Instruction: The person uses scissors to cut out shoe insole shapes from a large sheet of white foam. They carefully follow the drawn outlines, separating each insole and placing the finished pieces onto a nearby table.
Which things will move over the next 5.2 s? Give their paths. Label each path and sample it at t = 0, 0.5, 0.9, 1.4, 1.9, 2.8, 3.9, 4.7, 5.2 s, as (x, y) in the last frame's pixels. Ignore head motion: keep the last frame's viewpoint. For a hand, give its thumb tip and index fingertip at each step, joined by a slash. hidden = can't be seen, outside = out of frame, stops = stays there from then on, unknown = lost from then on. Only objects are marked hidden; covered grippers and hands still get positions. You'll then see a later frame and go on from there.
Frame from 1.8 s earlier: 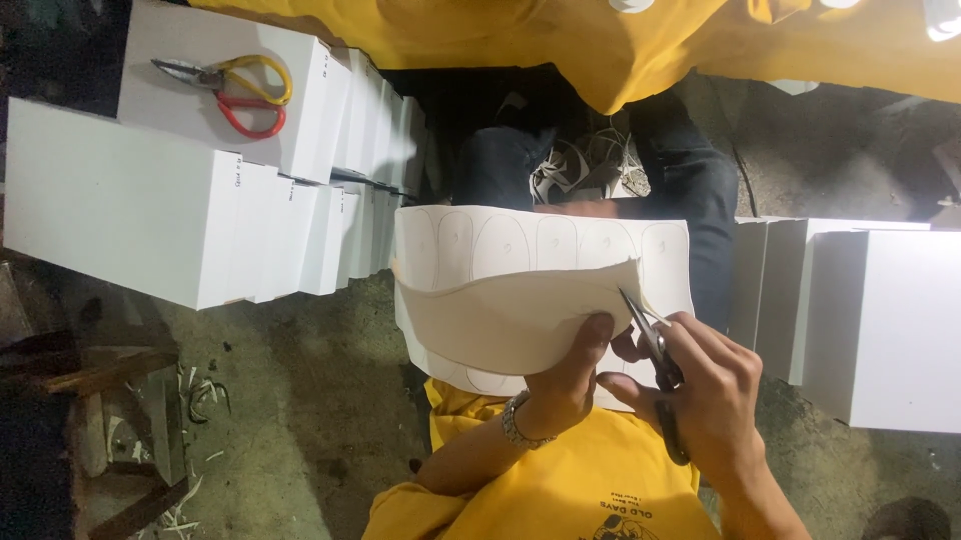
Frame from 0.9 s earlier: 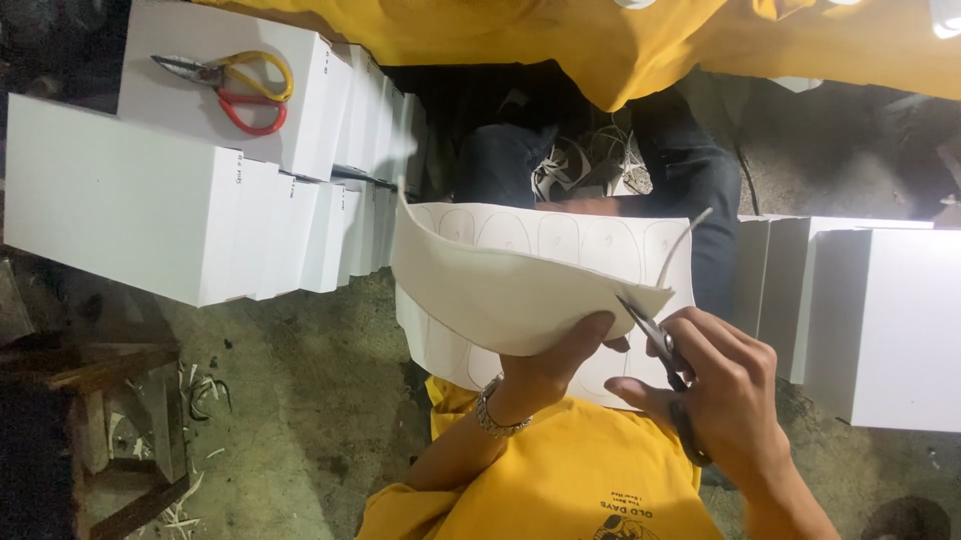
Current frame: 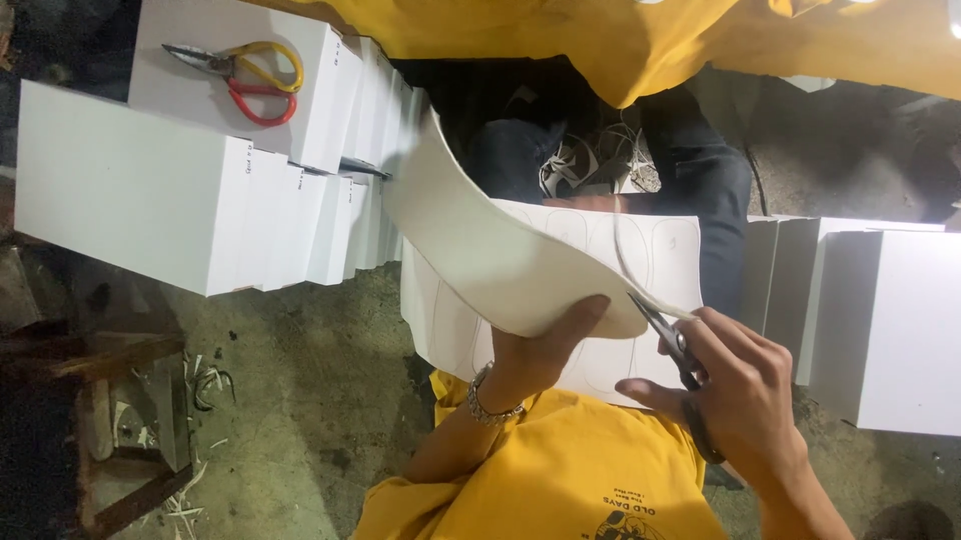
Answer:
black-handled scissors: (686, 364) (690, 360) (688, 355) (683, 358) (685, 358) (682, 358) (683, 361) (665, 362) (660, 360)
white foam insole piece: (503, 264) (506, 257) (521, 251) (515, 259) (526, 253) (529, 252) (560, 259) (547, 263) (553, 262)
left hand: (603, 308)/(555, 254) (613, 324)/(576, 261) (608, 333)/(576, 265) (596, 316)/(533, 254) (606, 316)/(562, 253) (588, 304)/(566, 273) (588, 300)/(573, 302) (578, 292)/(564, 328) (586, 295)/(580, 294)
right hand: (622, 389)/(678, 363) (620, 385)/(681, 351) (621, 379)/(692, 363) (623, 402)/(685, 364) (624, 397)/(687, 355) (618, 398)/(691, 358) (623, 383)/(691, 367) (606, 390)/(669, 371) (600, 381)/(669, 369)

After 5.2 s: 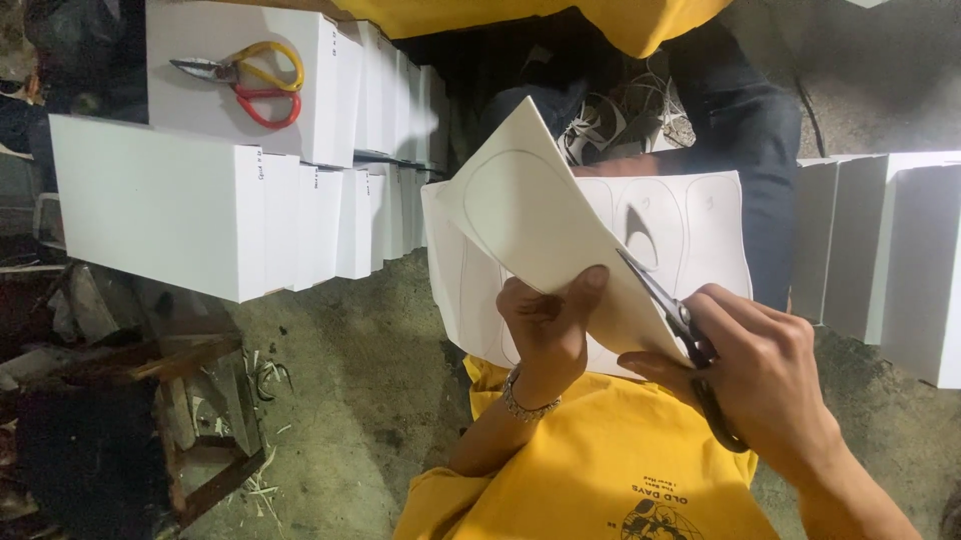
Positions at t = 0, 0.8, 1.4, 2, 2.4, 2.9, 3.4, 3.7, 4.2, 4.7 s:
black-handled scissors: (691, 337) (690, 331) (696, 334) (697, 326) (710, 327) (716, 316) (723, 316) (714, 319) stops
white foam insole piece: (563, 243) (585, 238) (591, 234) (601, 231) (620, 216) (633, 230) (635, 240) (627, 237) (626, 245) (624, 253)
left hand: (600, 276)/(596, 274) (624, 276)/(603, 303) (634, 277)/(625, 291) (638, 281)/(633, 280) (620, 241)/(605, 222) (636, 247)/(624, 217) (643, 261)/(634, 239) (639, 251)/(625, 221) (644, 254)/(630, 213) (643, 262)/(632, 212)
right hand: (626, 363)/(702, 346) (627, 381)/(701, 341) (628, 368)/(702, 341) (635, 348)/(711, 336) (643, 351)/(719, 331) (639, 335)/(733, 328) (642, 338)/(740, 329) (638, 339)/(730, 329) (640, 336)/(723, 326) (641, 345)/(726, 336)

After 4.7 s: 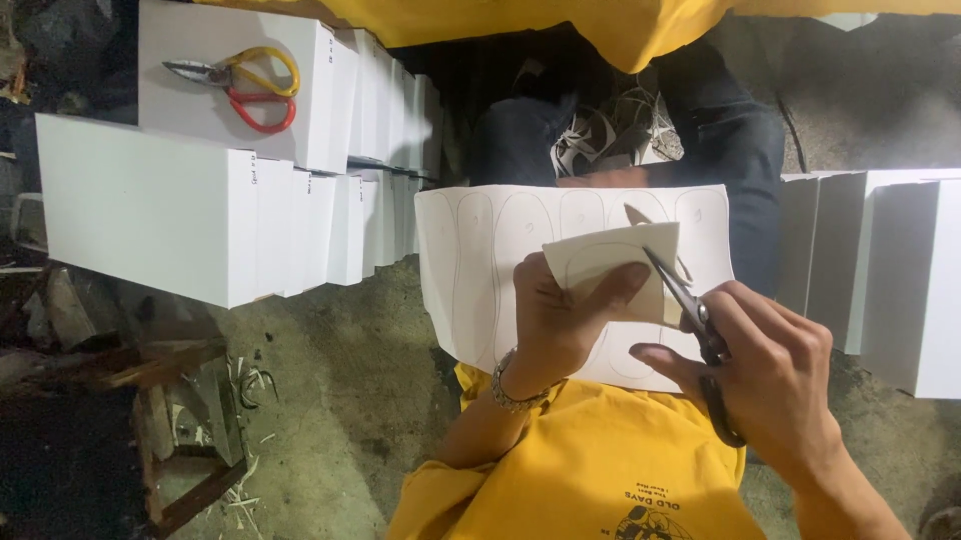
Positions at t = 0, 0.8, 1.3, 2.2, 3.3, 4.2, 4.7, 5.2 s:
black-handled scissors: (704, 332) (713, 336) (722, 342) (704, 335) (719, 346) (729, 350) stops
white foam insole piece: (620, 267) (612, 287) (609, 299) (576, 291) (558, 293) (530, 271) (529, 268) (536, 254)
left hand: (639, 276)/(628, 226) (639, 306)/(644, 279) (644, 320)/(639, 315) (662, 336)/(662, 310) (648, 302)/(644, 284) (645, 313)/(640, 315) (639, 321)/(635, 276) (637, 328)/(638, 283)
right hand: (636, 356)/(718, 348) (643, 370)/(719, 342) (652, 376)/(727, 344) (639, 359)/(694, 332) (650, 370)/(712, 348) (656, 379)/(724, 346) (668, 409)/(721, 354) (665, 398)/(722, 347)

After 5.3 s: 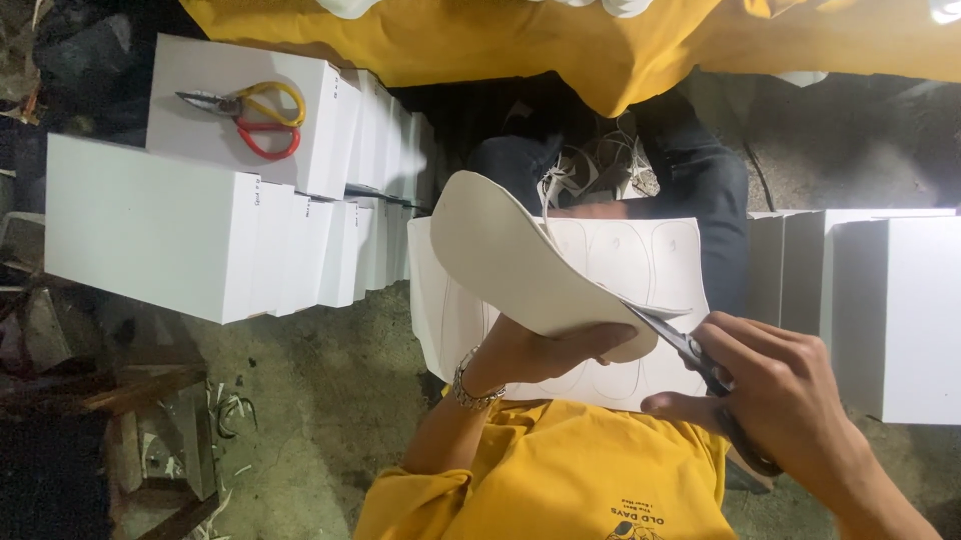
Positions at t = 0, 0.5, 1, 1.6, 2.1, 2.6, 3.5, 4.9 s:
black-handled scissors: (707, 370) (707, 367) (696, 363) (692, 364) (691, 363) (694, 364) (694, 357) (702, 352)
white foam insole piece: (529, 273) (556, 266) (519, 281) (526, 282) (542, 285) (549, 272) (556, 280) (587, 280)
left hand: (620, 341)/(613, 297) (617, 345)/(608, 287) (602, 317)/(571, 273) (610, 322)/(577, 277) (621, 328)/(596, 282) (552, 300)/(529, 299) (582, 299)/(589, 293) (624, 313)/(585, 252)
right hand: (647, 404)/(707, 363) (646, 400)/(699, 354) (632, 408)/(690, 345) (627, 407)/(697, 358) (623, 398)/(696, 355) (630, 394)/(708, 367) (623, 401)/(701, 350) (630, 384)/(716, 353)

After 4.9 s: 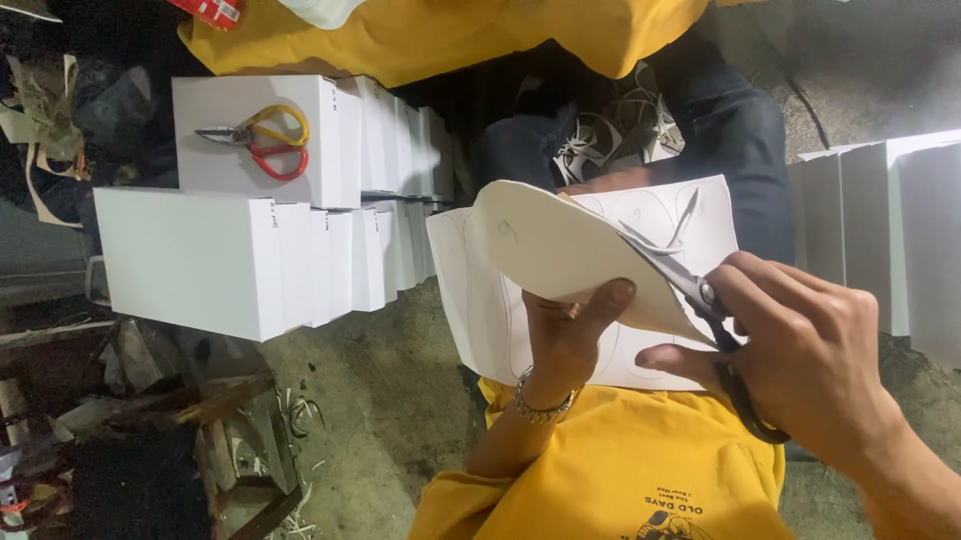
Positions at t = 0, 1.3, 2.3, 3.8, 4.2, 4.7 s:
black-handled scissors: (715, 321) (690, 223) (667, 239) (700, 251) (719, 243) (733, 237)
white foam insole piece: (583, 258) (586, 40) outside hidden hidden hidden
left hand: (624, 289)/(579, 229) (616, 75)/(560, 18) outside (552, 256)/(555, 228) (582, 251)/(553, 196) (583, 382)/(636, 333)
right hand: (639, 363)/(733, 320) (691, 210)/(656, 205) (666, 224)/(631, 223) (727, 226)/(661, 227) (761, 214)/(682, 210) (781, 210)/(701, 205)

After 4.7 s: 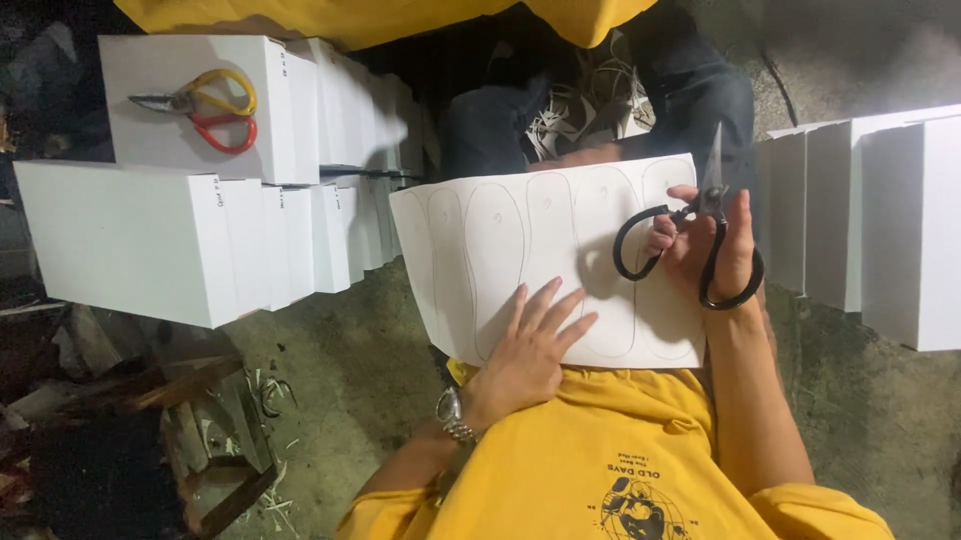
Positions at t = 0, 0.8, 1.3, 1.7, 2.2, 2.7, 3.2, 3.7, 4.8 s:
black-handled scissors: (701, 220) (796, 416) (752, 410) (746, 386) (746, 373) (751, 368) (754, 358) (756, 352) (750, 351)
large white foam sheet with insole outlines: (553, 262) (594, 229) (604, 223) (609, 221) (617, 222) (619, 221) (618, 223) (623, 227) (628, 232)
left hand: (550, 366)/(603, 318) (667, 310)/(684, 297) (693, 326)/(700, 313) (697, 322)/(706, 310) (714, 323)/(711, 320) (715, 326)/(711, 322) (718, 327)/(713, 324) (714, 243)/(686, 167) (673, 165)/(677, 114)
right hand: (748, 194)/(671, 187) (755, 396)/(760, 390) (714, 395)/(727, 402) (711, 365)/(722, 396) (708, 353)/(727, 380) (714, 353)/(736, 374) (714, 346)/(748, 378) (721, 337)/(756, 377) (709, 345)/(749, 371)

